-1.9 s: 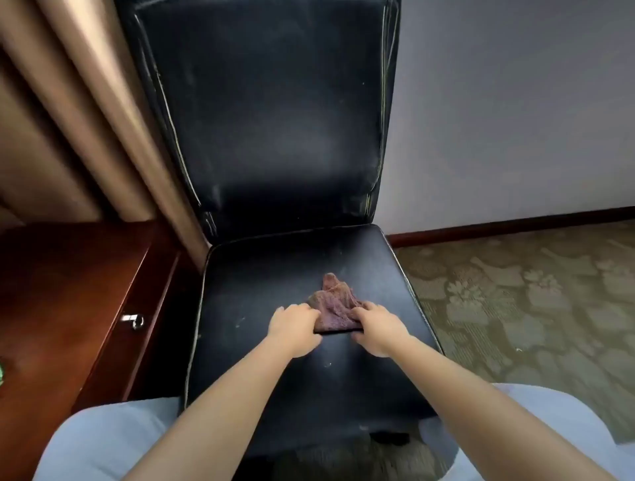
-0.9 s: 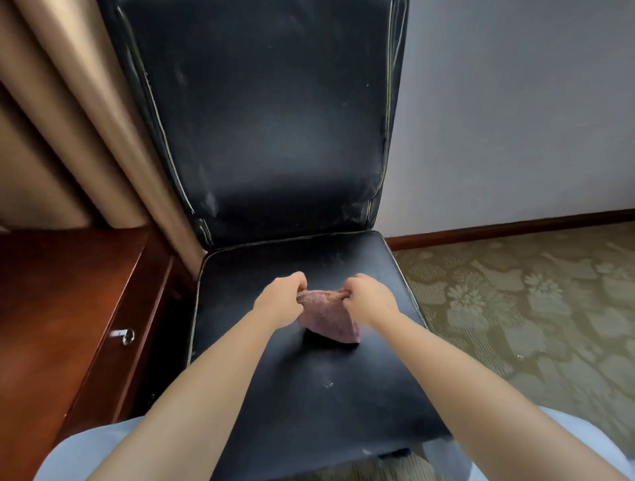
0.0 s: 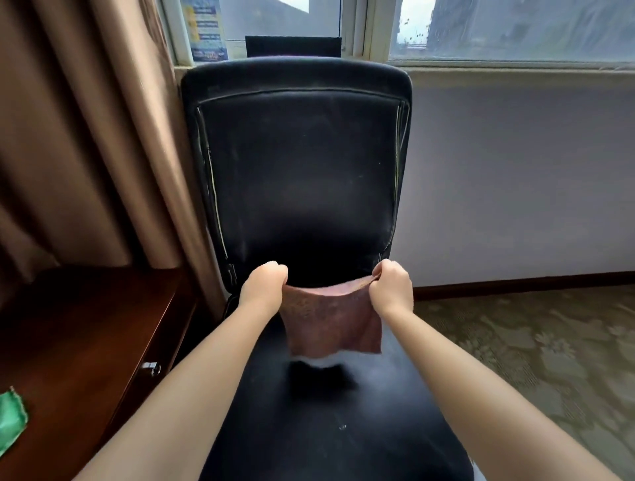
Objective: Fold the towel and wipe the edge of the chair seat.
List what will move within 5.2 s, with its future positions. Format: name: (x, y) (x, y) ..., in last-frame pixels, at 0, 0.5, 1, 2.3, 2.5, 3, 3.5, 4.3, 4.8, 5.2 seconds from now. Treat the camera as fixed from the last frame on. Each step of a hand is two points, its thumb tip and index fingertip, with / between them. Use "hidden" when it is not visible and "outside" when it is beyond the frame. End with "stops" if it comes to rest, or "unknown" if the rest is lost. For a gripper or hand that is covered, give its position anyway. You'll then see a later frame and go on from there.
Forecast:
small pinkish-brown towel: (331, 319) (320, 360) (317, 365) (293, 383) (295, 385) (293, 388) (296, 385) (297, 398) (291, 408) (292, 419)
left hand: (266, 287)/(278, 284) (258, 375)/(279, 371) (267, 339)/(279, 314) (278, 400)/(273, 397) (271, 401)/(264, 382) (267, 442)/(272, 429) (275, 380)/(281, 371) (267, 402)/(272, 405) (281, 407)/(282, 389) (284, 417)/(288, 397)
right hand: (387, 280)/(376, 274) (383, 369)/(382, 360) (360, 341)/(361, 325) (312, 398)/(310, 372) (320, 414)/(311, 386) (330, 434)/(322, 424) (322, 375)/(320, 372) (338, 421)/(323, 409) (314, 419)/(312, 407) (305, 433)/(307, 417)

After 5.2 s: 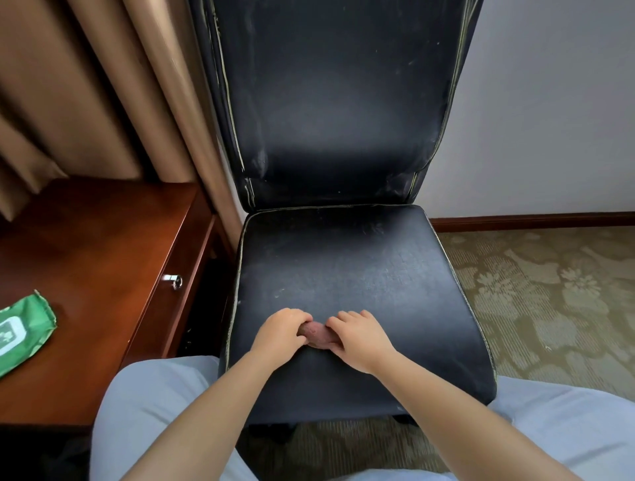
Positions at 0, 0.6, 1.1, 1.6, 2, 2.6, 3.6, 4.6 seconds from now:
small pinkish-brown towel: (317, 334) (331, 326) (350, 311) (377, 318) (373, 343) (367, 331) (346, 385) (349, 434)
black leather swivel chair: (336, 220) (336, 220) (325, 222) (306, 227) (301, 228) (303, 226) (296, 230) (299, 233)
left hand: (309, 332)/(313, 315) (309, 376)/(305, 311) (342, 378)/(322, 315) (362, 386)/(344, 319) (352, 399)/(348, 325) (350, 387)/(350, 315) (314, 404)/(333, 344) (322, 406)/(336, 341)
right hand: (331, 348)/(332, 333) (350, 349)/(349, 332) (378, 326)/(370, 315) (381, 326)/(383, 309) (374, 357)/(381, 340) (374, 345)/(372, 329) (350, 390)/(343, 373) (369, 429)/(344, 427)

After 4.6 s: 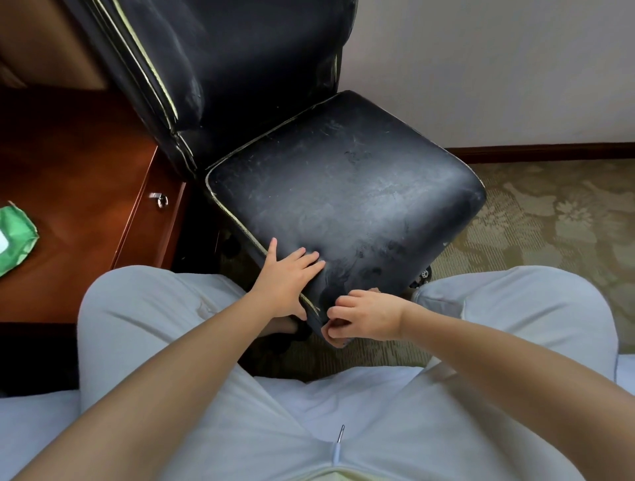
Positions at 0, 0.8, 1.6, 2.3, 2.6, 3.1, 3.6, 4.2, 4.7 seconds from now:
small pinkish-brown towel: (335, 333) (335, 345) (325, 320) (318, 319) (313, 314) (318, 315) (332, 310) (345, 302) (334, 297)
black leather swivel chair: (288, 147) (287, 148) (287, 147) (284, 148) (283, 149) (284, 148) (279, 150) (269, 156) (269, 156)
left hand: (311, 310)/(325, 252) (310, 310)/(324, 253) (308, 309)/(324, 254) (307, 308)/(323, 255) (307, 307)/(323, 254) (300, 305)/(321, 257) (318, 300)/(335, 256) (325, 289)/(343, 250) (326, 287)/(344, 249)
right hand: (355, 329)/(331, 327) (353, 342)/(334, 346) (338, 322)/(318, 313) (337, 334)/(318, 312) (328, 324)/(314, 305) (333, 326)/(320, 307) (344, 317)/(332, 299) (355, 305)/(351, 295) (346, 301)/(341, 289)

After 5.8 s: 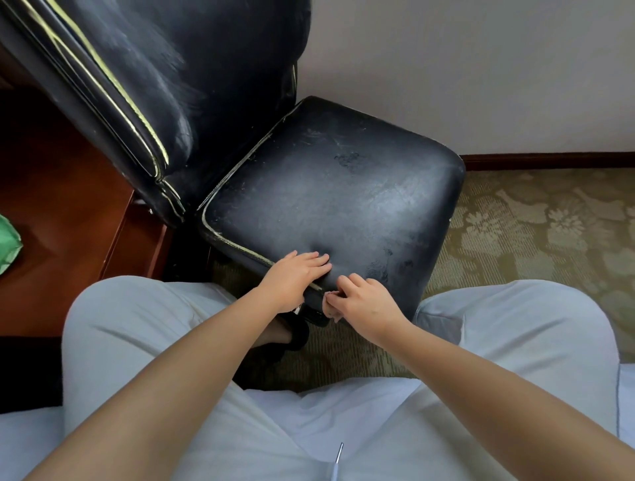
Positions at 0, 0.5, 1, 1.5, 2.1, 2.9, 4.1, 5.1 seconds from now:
small pinkish-brown towel: (331, 305) (319, 299) (318, 299) (359, 299) (360, 287) (342, 287) (334, 288) (336, 289)
black leather swivel chair: (263, 164) (263, 163) (264, 163) (256, 171) (259, 177) stops
left hand: (305, 291)/(333, 256) (308, 285)/(334, 254) (299, 280)/(330, 254) (321, 285)/(344, 251) (339, 283)/(353, 245) (330, 282)/(344, 246) (315, 276)/(335, 244) (314, 278)/(334, 245)
right hand: (344, 314)/(339, 302) (334, 308)/(328, 296) (333, 308)/(326, 295) (372, 305)/(363, 293) (368, 299)/(367, 283) (353, 297)/(350, 282) (352, 307)/(340, 283) (353, 305)/(338, 281)

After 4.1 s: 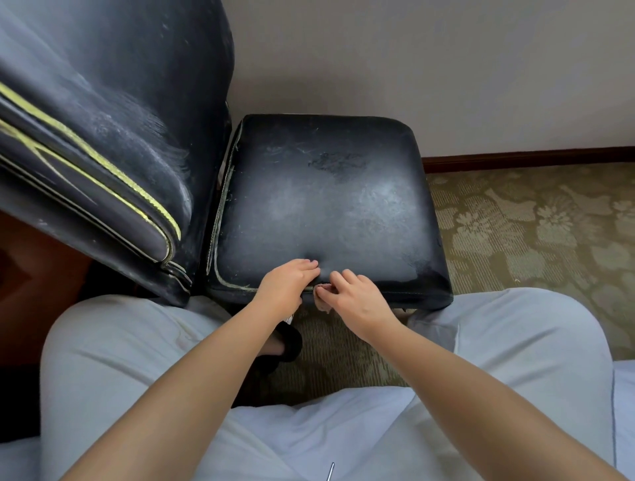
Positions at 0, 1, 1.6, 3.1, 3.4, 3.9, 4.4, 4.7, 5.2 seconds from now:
small pinkish-brown towel: (322, 299) (325, 300) (320, 299) (319, 298) (318, 298) (315, 299) (301, 296) (302, 298) (296, 296)
left hand: (303, 287)/(322, 254) (303, 289)/(321, 255) (294, 288)/(314, 254) (288, 289)/(311, 254) (288, 286)/(311, 256) (285, 286)/(309, 253) (278, 285)/(304, 254) stops
right hand: (342, 317)/(328, 293) (343, 315)/(326, 292) (340, 324)/(325, 299) (324, 301)/(314, 284) (326, 299)/(315, 284) (325, 307)/(320, 296) (322, 311)/(312, 298) (321, 309)/(310, 296) (313, 306)/(301, 292)

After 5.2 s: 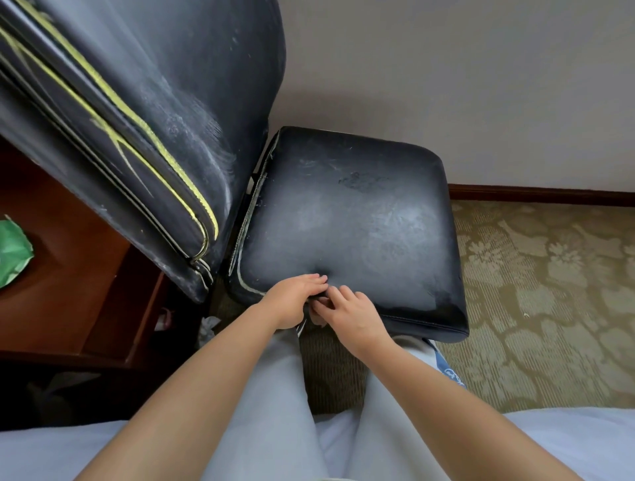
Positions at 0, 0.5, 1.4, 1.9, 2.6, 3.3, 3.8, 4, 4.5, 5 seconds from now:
small pinkish-brown towel: (319, 311) (329, 316) (311, 310) (301, 305) (308, 309) (318, 309) (313, 307) (314, 308) (311, 312) (305, 310)
left hand: (301, 295)/(329, 272) (298, 299)/(315, 266) (297, 314)/(304, 264) (293, 311)/(295, 266) (288, 304)/(294, 266) (289, 310)/(294, 267) (290, 314)/(294, 267) stops
right hand: (335, 322)/(324, 308) (346, 331)/(335, 314) (328, 331)/(317, 306) (321, 330)/(308, 301) (326, 330)/(315, 310) (316, 305)/(310, 284) (312, 304)/(310, 289) (318, 317)/(310, 299) (317, 316)/(309, 305) (313, 314)/(305, 305)

